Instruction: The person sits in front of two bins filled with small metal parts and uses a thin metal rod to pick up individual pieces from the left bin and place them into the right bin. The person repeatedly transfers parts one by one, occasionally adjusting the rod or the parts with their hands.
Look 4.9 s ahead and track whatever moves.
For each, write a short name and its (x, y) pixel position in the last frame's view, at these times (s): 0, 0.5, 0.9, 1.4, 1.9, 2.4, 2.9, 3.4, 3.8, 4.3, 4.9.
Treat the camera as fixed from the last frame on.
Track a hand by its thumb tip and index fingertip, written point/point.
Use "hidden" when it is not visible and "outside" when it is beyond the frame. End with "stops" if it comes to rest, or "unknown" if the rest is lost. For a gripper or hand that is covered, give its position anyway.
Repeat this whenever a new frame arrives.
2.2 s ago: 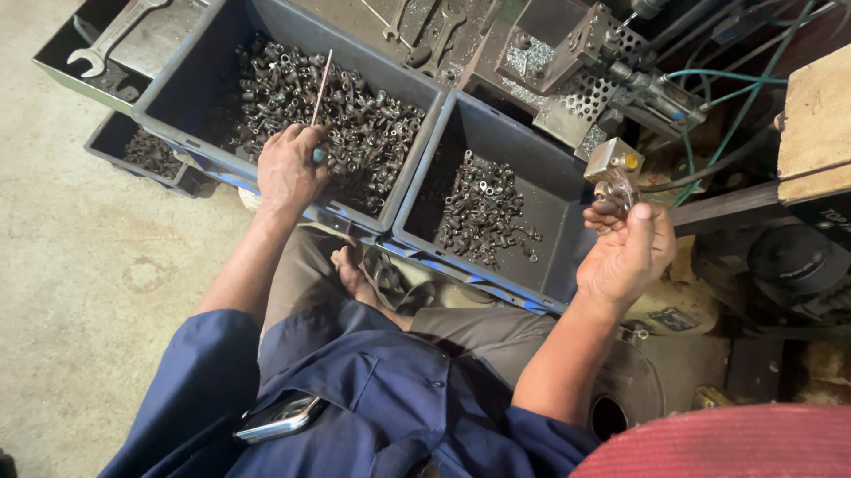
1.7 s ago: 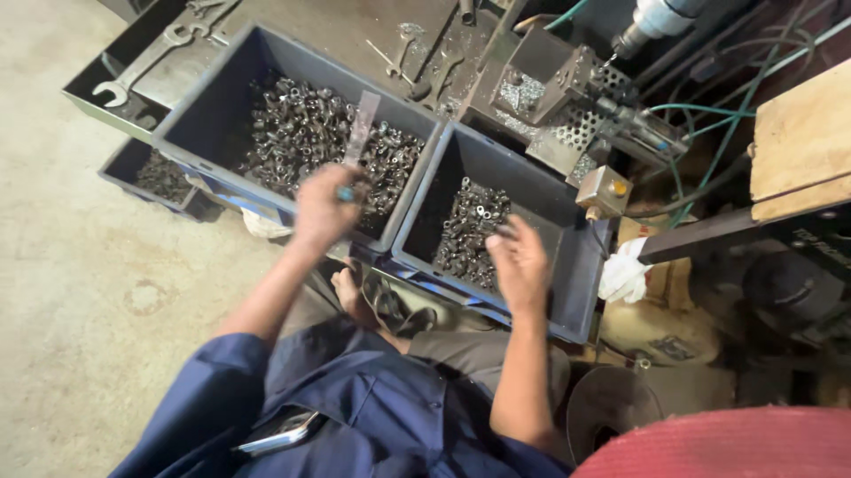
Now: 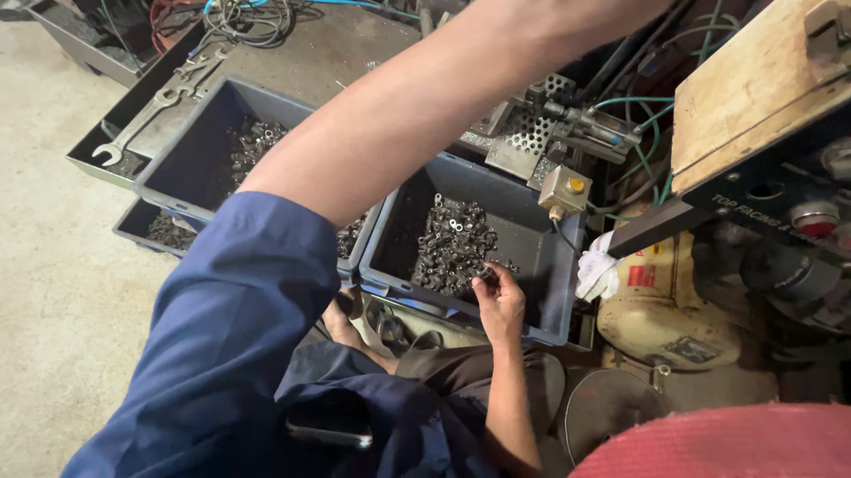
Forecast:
thin metal file with teal handle: hidden hidden hidden (415, 250) (416, 253) (416, 250) (398, 195) hidden hidden hidden hidden
small metal rocker part: (485, 274) (490, 275) (485, 279) (515, 250) (544, 129) hidden hidden hidden hidden hidden hidden
right hand: (476, 281)/(483, 266) (479, 281)/(490, 266) (473, 280)/(481, 274) (522, 253)/(526, 250) (556, 118)/(553, 117) (542, 125)/(550, 111) (573, 193)/(594, 173) (513, 267)/(544, 243) (495, 282)/(510, 263) stops

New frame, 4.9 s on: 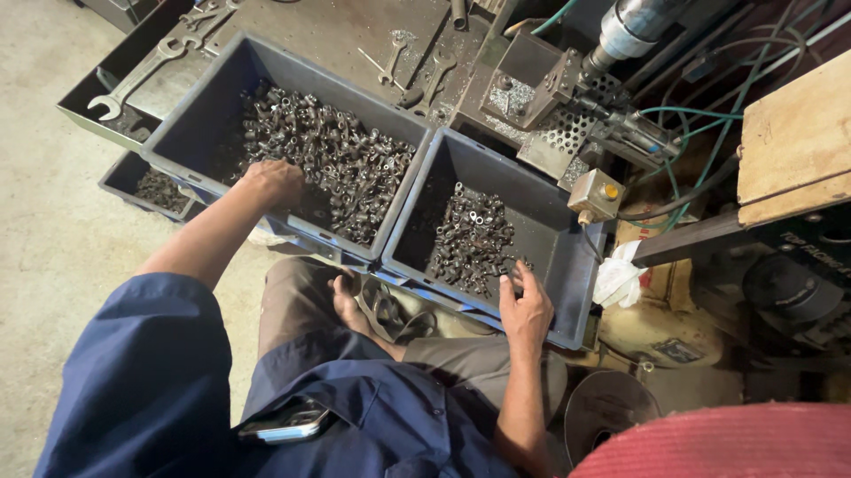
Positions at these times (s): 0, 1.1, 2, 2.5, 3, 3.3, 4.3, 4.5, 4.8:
thin metal file with teal handle: hidden (444, 209) (523, 130) (451, 128) (386, 126) (312, 174) (316, 145) stops
small metal rocker part: (513, 270) (446, 255) (553, 275) (537, 274) (548, 276) (570, 273) (572, 127) (579, 118) (583, 115)
left hand: (293, 199)/(289, 194) (437, 266)/(434, 246) (508, 141)/(519, 128) (553, 95)/(553, 94) (386, 142)/(386, 120) (302, 187)/(311, 166) (312, 190)/(312, 171) stops
right hand: (505, 279)/(520, 262) (447, 271)/(456, 238) (548, 286)/(559, 281) (536, 288)/(544, 281) (550, 289)/(558, 283) (574, 284)/(580, 280) (580, 128)/(583, 124) (591, 112)/(593, 114) (597, 109)/(597, 111)

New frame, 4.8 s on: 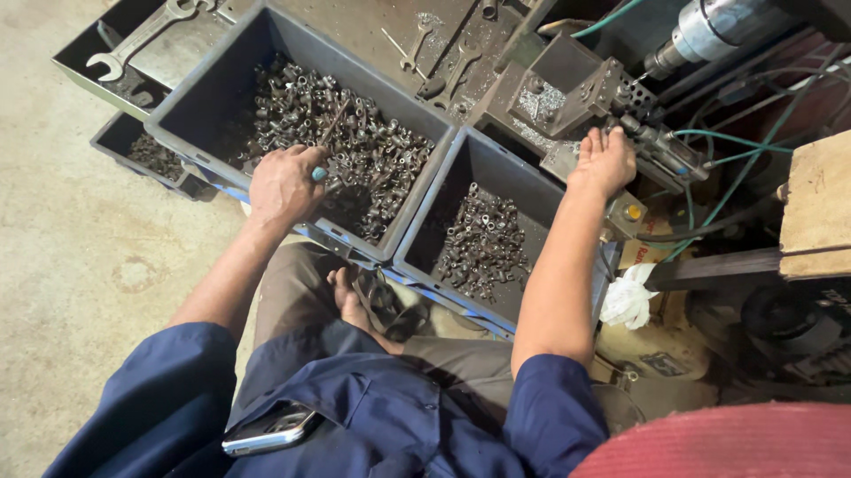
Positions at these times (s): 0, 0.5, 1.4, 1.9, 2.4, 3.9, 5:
small metal rocker part: hidden hidden hidden hidden hidden (551, 252) (586, 256)
left hand: (321, 179)/(326, 154) (320, 179)/(327, 152) (319, 181)/(324, 157) (315, 178)/(323, 156) (315, 176)/(321, 157) (284, 132)/(289, 130) (281, 173)/(276, 163)
right hand: (624, 121)/(623, 123) (625, 117)/(616, 113) (625, 213)/(641, 204) (526, 253)/(530, 237) (517, 264)/(526, 241) (568, 250)/(562, 246) (630, 248)/(618, 226)

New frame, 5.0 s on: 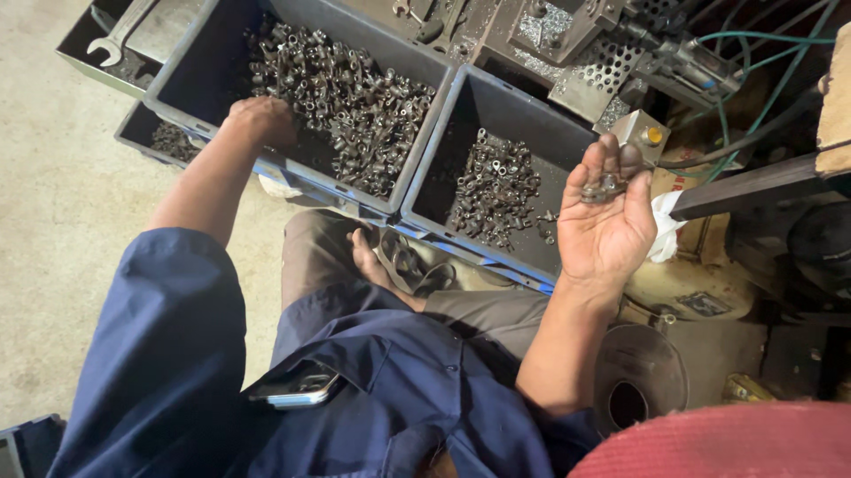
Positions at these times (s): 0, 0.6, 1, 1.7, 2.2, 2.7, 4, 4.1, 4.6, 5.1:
thin metal file with teal handle: hidden hidden (453, 97) (607, 27) (613, 22) (620, 17) (559, 26) (579, 23) (616, 3) (619, 18)
small metal rocker part: (602, 189) (579, 188) (475, 182) (537, 222) (541, 217) stops
left hand: (288, 142)/(283, 133) (294, 131)/(291, 123) (458, 182)/(457, 163) (582, 15)/(572, 19) (621, 23)/(612, 28) (603, 33)/(604, 28) (545, 42)/(557, 30) (549, 38)/(562, 26) (595, 25)/(597, 16) (581, 33)/(585, 19)
right hand: (649, 175)/(635, 151) (603, 174)/(609, 148) (490, 193)/(493, 170) (546, 228)/(550, 225) (546, 229)/(554, 224) (548, 229)/(555, 223) (545, 228)/(550, 220) stops

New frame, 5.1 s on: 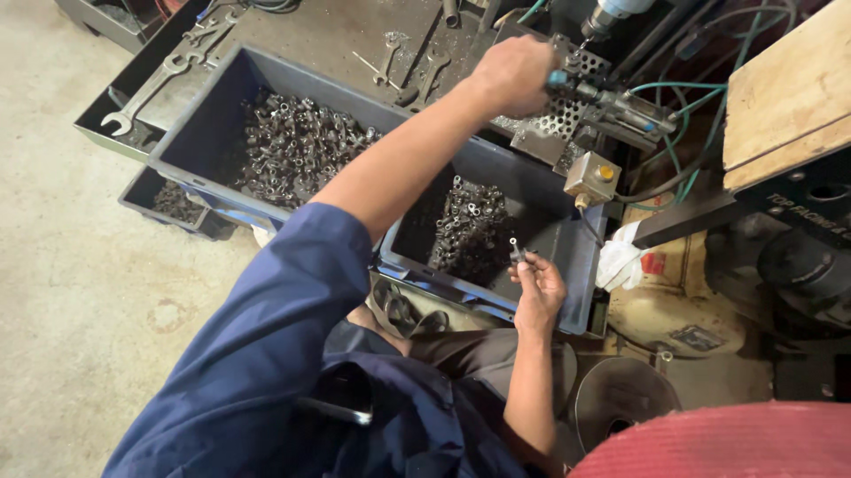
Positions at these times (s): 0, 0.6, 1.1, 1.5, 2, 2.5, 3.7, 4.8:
thin metal file with teal handle: (564, 78) (458, 109) (332, 154) (330, 156) (328, 154) (329, 162) (300, 144) hidden
small metal rocker part: (517, 252) (521, 250) (567, 120) (574, 99) hidden hidden hidden hidden
small metal rocker part: hidden hidden hidden hidden hidden hidden (521, 203) (560, 211)
left hand: (533, 91)/(536, 80) (439, 130)/(451, 111) (325, 197)/(327, 172) (326, 198)/(327, 174) (326, 198)/(328, 171) (324, 202)/(327, 175) (292, 153)/(300, 140) (267, 185)/(263, 176)
right hand: (522, 265)/(526, 256) (527, 258)/(532, 250) (579, 115)/(582, 112) (585, 84)/(588, 83) (573, 101)/(584, 89) (597, 183)/(611, 169) (520, 209)/(525, 195) (561, 225)/(567, 204)

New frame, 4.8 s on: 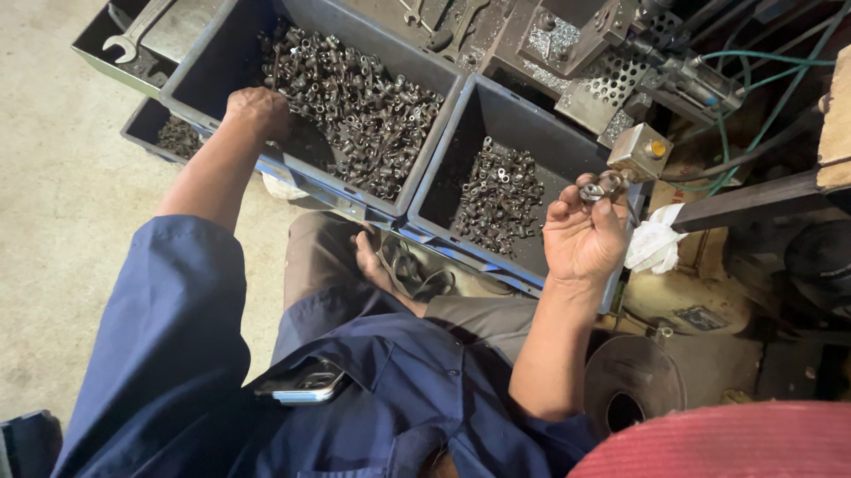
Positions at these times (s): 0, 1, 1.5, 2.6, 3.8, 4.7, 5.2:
thin metal file with teal handle: hidden (433, 121) (519, 133) (578, 57) hidden hidden hidden
small metal rocker part: (604, 187) (489, 192) (498, 185) (578, 224) (588, 143) hidden hidden
left hand: (282, 131)/(277, 120) (425, 142)/(417, 120) (491, 199)/(506, 172) (545, 82)/(567, 63) (304, 98)/(306, 98) (305, 118)/(304, 123) (305, 115)/(302, 121)
right hand: (603, 203)/(612, 180) (507, 180)/(496, 172) (519, 155)/(500, 150) (577, 236)/(586, 229) (597, 151)/(602, 144) (617, 62)/(628, 48) (628, 149)/(656, 133)

